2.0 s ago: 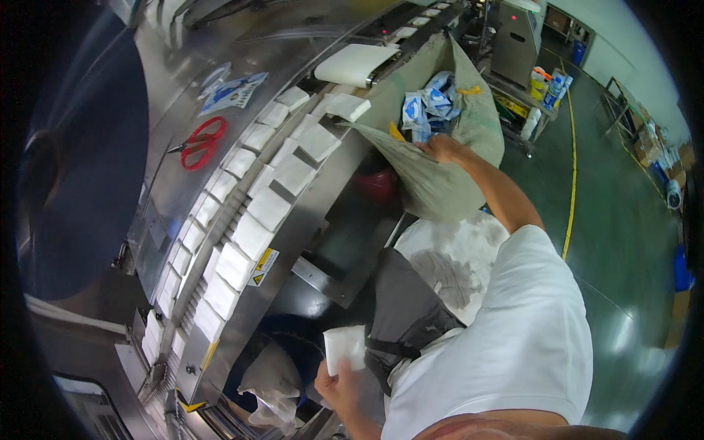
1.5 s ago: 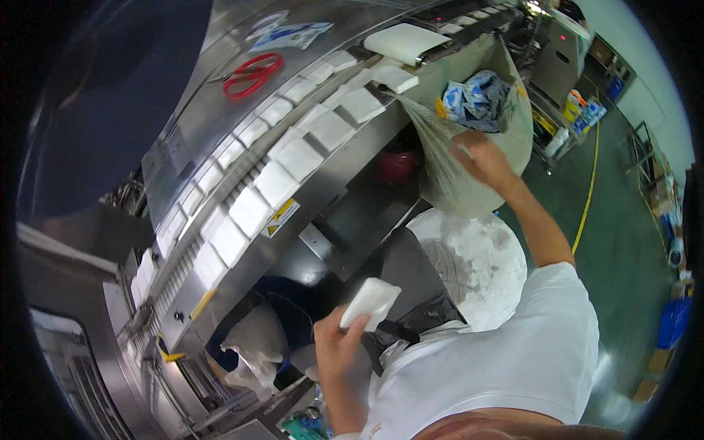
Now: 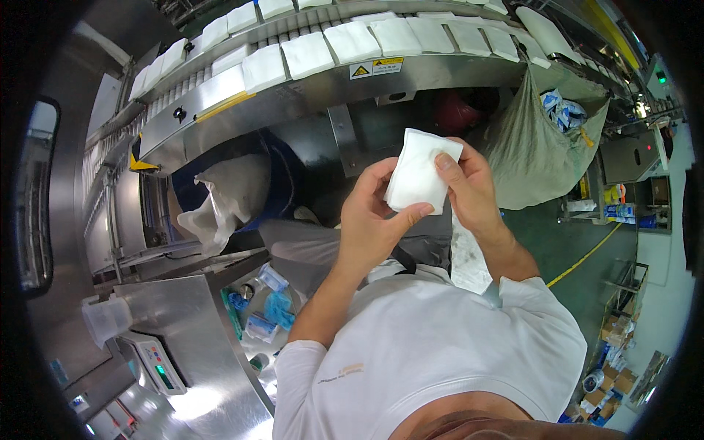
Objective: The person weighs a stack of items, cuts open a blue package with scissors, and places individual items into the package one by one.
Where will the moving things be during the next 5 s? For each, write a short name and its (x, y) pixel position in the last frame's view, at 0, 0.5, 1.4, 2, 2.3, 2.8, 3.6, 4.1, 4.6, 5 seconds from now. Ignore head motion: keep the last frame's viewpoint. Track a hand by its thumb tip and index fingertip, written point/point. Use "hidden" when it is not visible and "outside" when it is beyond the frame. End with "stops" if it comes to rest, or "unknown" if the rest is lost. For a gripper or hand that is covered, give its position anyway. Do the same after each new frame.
white stack of folded wipes: (422, 172) (432, 198) (427, 178) (429, 202) (420, 196) (427, 200) (432, 205) (406, 160) (427, 163) (423, 171)
left hand: (432, 212)/(406, 161) (420, 213)/(414, 173) (416, 207)/(384, 166) (383, 163)/(452, 176) (375, 163)/(441, 171) (384, 166)/(451, 175) (404, 186)/(454, 179) (417, 184)/(410, 140) (421, 227)/(372, 137) (421, 203)/(393, 156)
right hand: (440, 159)/(431, 144) (436, 173)/(438, 155) (447, 181)/(458, 140) (433, 177)/(437, 162) (445, 216)/(454, 198) (433, 187)/(441, 174) (431, 178)/(435, 145) (453, 183)/(450, 155) (468, 139)/(434, 138) (461, 157)/(436, 145)

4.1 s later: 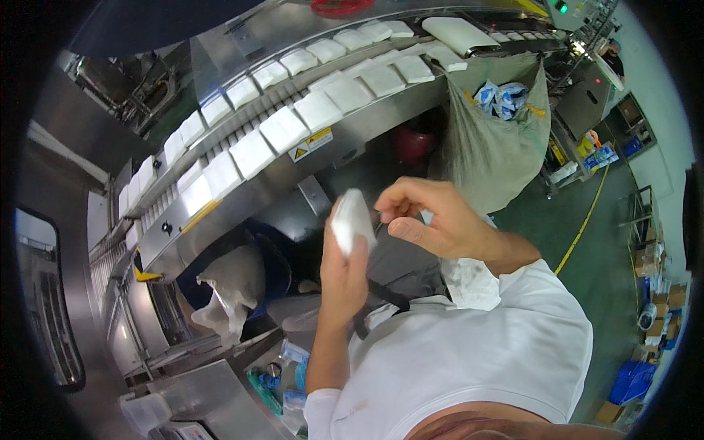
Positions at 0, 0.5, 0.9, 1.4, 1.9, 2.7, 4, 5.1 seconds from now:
white stack of folded wipes: (352, 222) (367, 220) (362, 231) (364, 238) (371, 237) (364, 246) (375, 252) (394, 215)
left hand: (367, 239)/(351, 204) (375, 276)/(318, 214) (372, 256)/(340, 223) (361, 258)/(342, 241) (367, 257)/(342, 234) (359, 261)/(330, 226) (362, 269)/(343, 242) (372, 238)/(353, 212)
right hand: (390, 230)/(383, 206) (394, 186)/(369, 196) (390, 206)/(371, 202) (379, 230)/(373, 220) (376, 242)/(378, 223) (375, 249)/(366, 238) (366, 89)/(373, 75) (397, 225)/(381, 205)

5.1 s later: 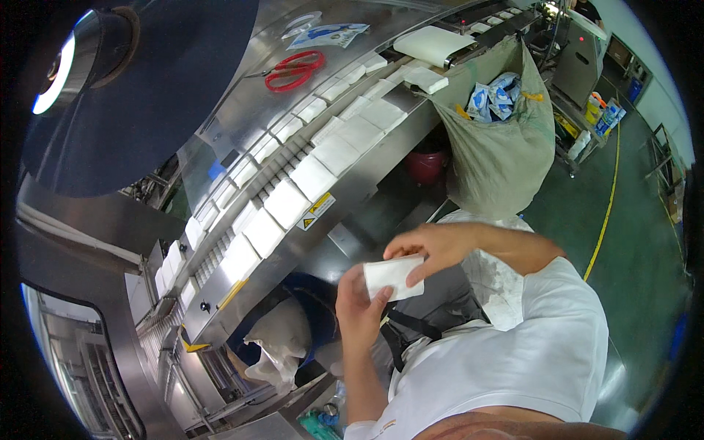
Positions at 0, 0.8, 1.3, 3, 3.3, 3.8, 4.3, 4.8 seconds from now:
white stack of folded wipes: (394, 277) hidden hidden (407, 95) stops
left hand: (388, 288)/(366, 268) (350, 347)/(324, 332) (263, 395)/(253, 395) (273, 386)/(274, 398) (270, 381)/(270, 393) (276, 377)/(272, 386) (279, 375)/(276, 375) (433, 335)/(443, 332)
right hand: (409, 274)/(392, 255) (445, 86)/(428, 74) (438, 102)/(434, 89) (452, 301)/(448, 293) (475, 320)/(471, 316) (457, 291)/(449, 270) (468, 286)/(460, 265) (523, 304)/(525, 300)

